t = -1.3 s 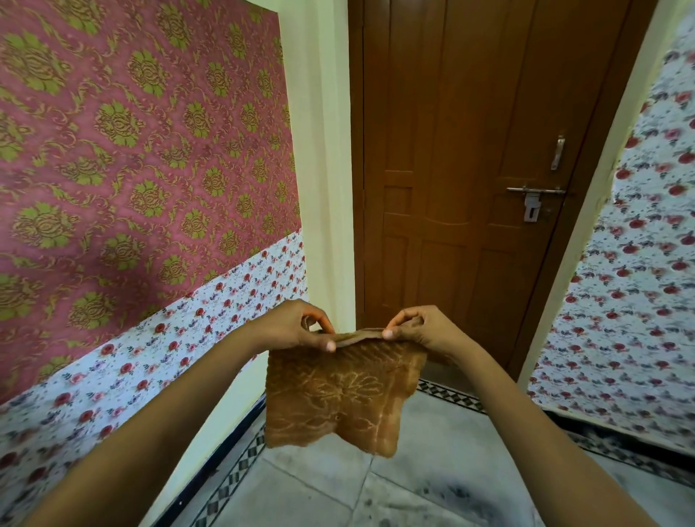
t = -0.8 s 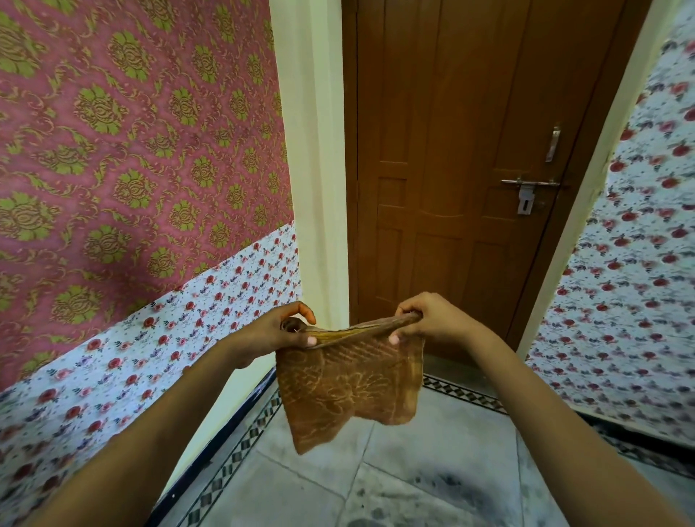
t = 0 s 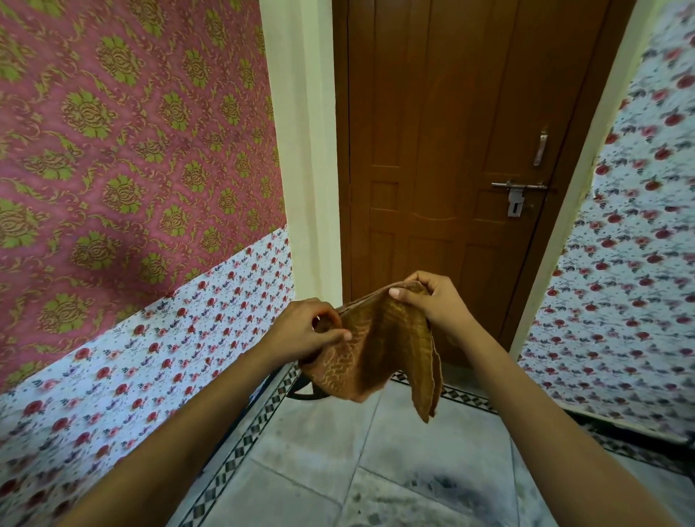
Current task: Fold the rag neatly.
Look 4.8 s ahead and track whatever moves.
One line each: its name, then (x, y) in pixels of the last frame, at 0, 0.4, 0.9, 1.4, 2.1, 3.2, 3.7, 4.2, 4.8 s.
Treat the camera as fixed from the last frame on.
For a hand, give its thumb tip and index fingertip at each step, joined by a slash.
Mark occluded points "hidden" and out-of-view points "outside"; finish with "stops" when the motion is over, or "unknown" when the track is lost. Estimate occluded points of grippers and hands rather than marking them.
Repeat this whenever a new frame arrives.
brown patterned rag: (378, 342) (374, 361) (343, 348) (348, 313) (345, 322) (351, 344) (361, 337) (365, 355) (518, 401)
left hand: (348, 331)/(342, 323) (335, 329)/(356, 306) (345, 290)/(352, 276) (349, 293)/(349, 251) (273, 302)/(291, 259) (346, 314)/(350, 295) (344, 308)/(340, 316) (339, 326)/(337, 341) (493, 372)/(487, 379)
right hand: (390, 289)/(395, 291) (405, 292)/(406, 291) (345, 322)/(346, 311) (366, 334)/(347, 360) (425, 313)/(401, 325) (410, 292)/(366, 310) (385, 317)/(381, 330) (383, 345)/(386, 344) (542, 395)/(535, 391)

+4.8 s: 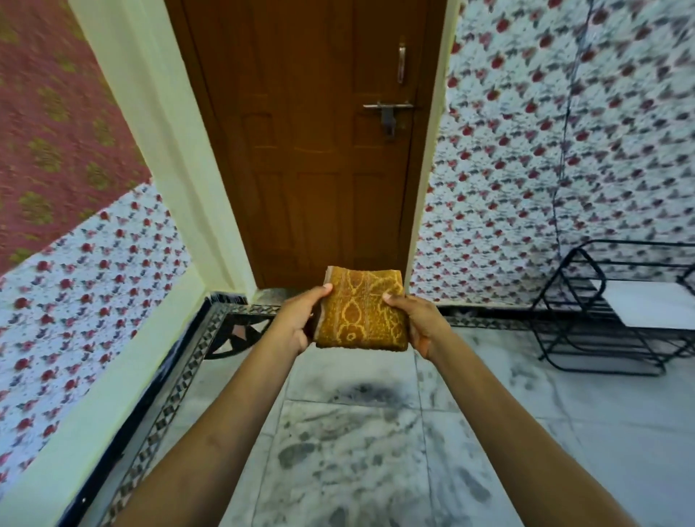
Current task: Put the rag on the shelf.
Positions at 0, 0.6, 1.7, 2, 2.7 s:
brown patterned rag: (362, 309) (555, 290) outside outside (675, 277)
left hand: (336, 289)/(336, 296) (540, 268)/(535, 272) outside outside (656, 268)/(651, 272)
right hand: (379, 298)/(379, 296) (571, 282)/(568, 285) outside outside (683, 272)/(681, 274)

